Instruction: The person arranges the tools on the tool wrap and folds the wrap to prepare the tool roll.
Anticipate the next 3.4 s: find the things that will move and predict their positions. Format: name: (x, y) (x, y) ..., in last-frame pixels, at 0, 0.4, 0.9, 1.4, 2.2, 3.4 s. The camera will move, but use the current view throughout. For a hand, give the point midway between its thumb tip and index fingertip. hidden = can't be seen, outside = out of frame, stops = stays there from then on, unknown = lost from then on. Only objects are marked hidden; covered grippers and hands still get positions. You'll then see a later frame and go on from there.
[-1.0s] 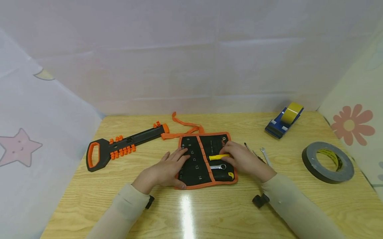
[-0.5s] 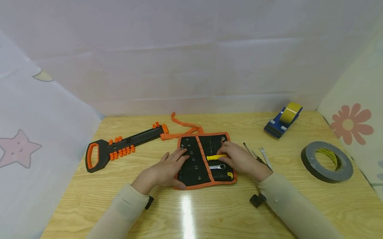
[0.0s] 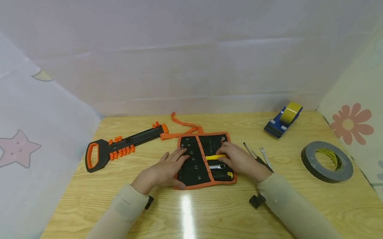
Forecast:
right hand: (212, 158) (217, 156) (233, 156) (247, 162) (256, 171) (255, 165)

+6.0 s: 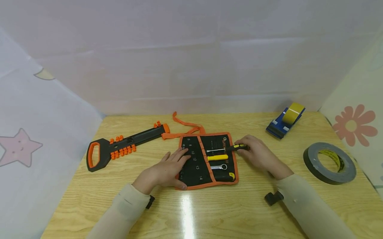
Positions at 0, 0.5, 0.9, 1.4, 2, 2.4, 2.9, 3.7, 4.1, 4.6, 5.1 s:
black and yellow screwdriver: (231, 148) (225, 148) (220, 149) (216, 149) (213, 150) stops
right hand: (231, 148) (222, 148) (218, 149) (216, 148) (213, 149) (212, 149) (216, 147) (253, 156) (265, 166) (268, 173) (269, 175)

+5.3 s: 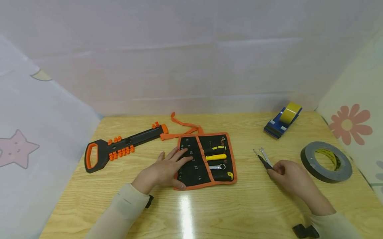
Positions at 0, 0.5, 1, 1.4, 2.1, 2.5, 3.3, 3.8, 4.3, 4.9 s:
slim black screwdriver: (266, 164) (264, 158) (256, 152) (247, 148) (231, 142) (223, 141) (217, 142) (212, 143) (209, 144) (207, 144)
right hand: (266, 173) (264, 163) (257, 155) (249, 150) (233, 143) (225, 141) (218, 141) (212, 142) (209, 143) (206, 143)

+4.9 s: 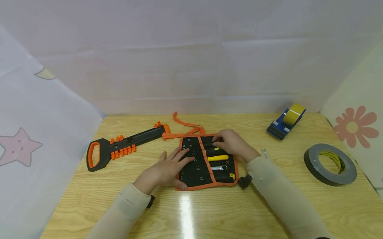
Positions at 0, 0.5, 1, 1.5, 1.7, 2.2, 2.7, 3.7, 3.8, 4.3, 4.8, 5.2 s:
small silver wrench: (266, 153) (266, 153) (266, 153) (266, 153) (266, 153) (266, 153) (266, 153) (270, 164) (270, 164) (269, 162) (263, 156) (257, 152)
right hand: (208, 144) (207, 143) (216, 144) (230, 147) (236, 148) (253, 155) (264, 162) (269, 172) (268, 173) (268, 169) (264, 161) (259, 156)

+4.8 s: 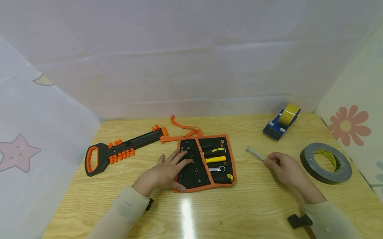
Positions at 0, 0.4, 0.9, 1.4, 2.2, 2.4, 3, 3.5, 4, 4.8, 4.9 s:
small silver wrench: (259, 156) (253, 153) (245, 148) (233, 144) (218, 140) (215, 140) (210, 141) (211, 139) (210, 139) (205, 140) (204, 140)
right hand: (261, 161) (256, 157) (247, 151) (236, 147) (220, 142) (216, 142) (210, 141) (214, 139) (213, 140) (204, 141) (203, 141)

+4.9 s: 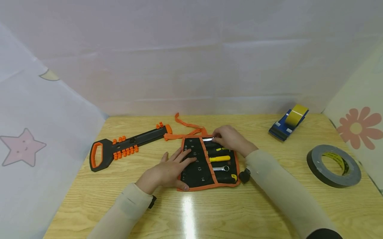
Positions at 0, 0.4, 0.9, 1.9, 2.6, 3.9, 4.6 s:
right hand: (207, 140) (205, 140) (206, 139) (230, 159) (226, 182) (224, 170) (223, 167)

